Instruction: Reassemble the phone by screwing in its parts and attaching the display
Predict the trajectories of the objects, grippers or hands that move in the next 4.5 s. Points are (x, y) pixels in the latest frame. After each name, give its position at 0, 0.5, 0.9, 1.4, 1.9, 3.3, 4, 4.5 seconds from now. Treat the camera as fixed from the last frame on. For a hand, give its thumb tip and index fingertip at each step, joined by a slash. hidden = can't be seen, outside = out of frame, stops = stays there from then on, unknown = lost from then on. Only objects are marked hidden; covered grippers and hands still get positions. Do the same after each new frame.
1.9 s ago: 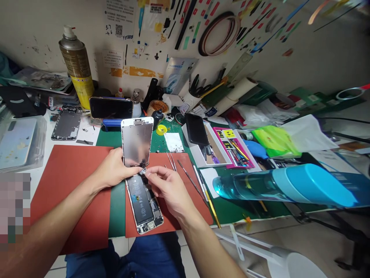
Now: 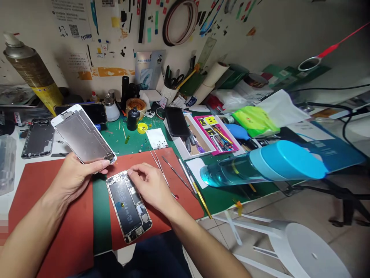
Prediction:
white phone display assembly: (83, 137) (95, 142) (102, 146) (122, 160) (128, 166) (126, 179) (126, 177) (123, 167)

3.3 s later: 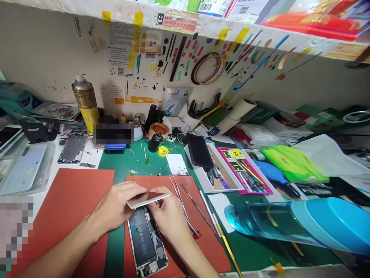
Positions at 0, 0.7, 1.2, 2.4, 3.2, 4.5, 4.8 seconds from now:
white phone display assembly: (147, 200) (148, 197) (145, 186) (151, 184) stops
left hand: (146, 198)/(150, 198) (143, 198)/(149, 197) (146, 195)/(150, 195) (149, 196)/(152, 198) (148, 196)/(145, 203) (146, 195)/(140, 205) (147, 196)/(147, 202)

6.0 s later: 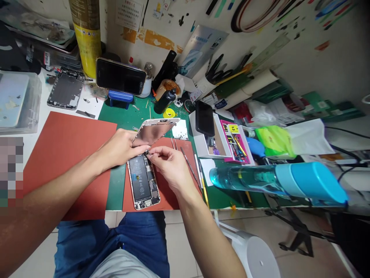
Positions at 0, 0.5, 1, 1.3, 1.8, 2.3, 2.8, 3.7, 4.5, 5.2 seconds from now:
white phone display assembly: (154, 132) (161, 146) (162, 149) (159, 145) (160, 141) (159, 141) (160, 139) (160, 142) (166, 146) (164, 154)
left hand: (147, 147)/(143, 153) (152, 150)/(150, 154) (150, 152)/(151, 153) (153, 150)/(148, 156) (149, 150)/(151, 151) stops

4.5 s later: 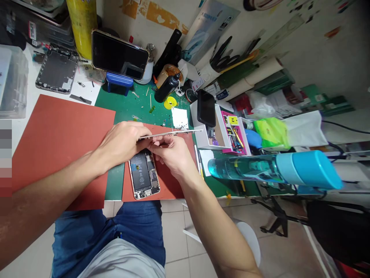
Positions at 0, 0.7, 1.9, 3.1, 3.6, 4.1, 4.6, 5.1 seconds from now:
white phone display assembly: (166, 134) (164, 143) (167, 149) (168, 149) (168, 151) (175, 148) (174, 146) (170, 143)
left hand: (152, 139)/(151, 143) (144, 140)/(150, 143) (140, 141)/(150, 146) (143, 141)/(151, 145) (145, 142)/(153, 145) (142, 141)/(150, 148) (142, 142)/(150, 147) (147, 142)/(151, 146)

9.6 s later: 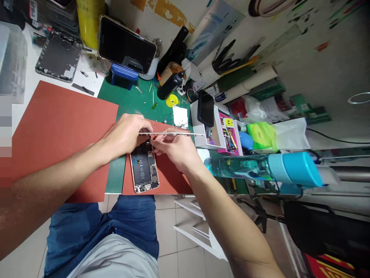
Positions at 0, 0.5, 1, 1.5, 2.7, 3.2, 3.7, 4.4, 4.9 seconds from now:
white phone display assembly: (169, 134) (168, 134) (169, 133) (166, 135) (161, 139) (163, 139) stops
right hand: (151, 141)/(158, 142) (151, 141)/(159, 142) (150, 141)/(157, 142) (149, 142)/(157, 143) (157, 161)/(158, 168) (154, 162)/(157, 169) (147, 174)/(155, 177) (154, 163)/(158, 169) (153, 163)/(158, 168)

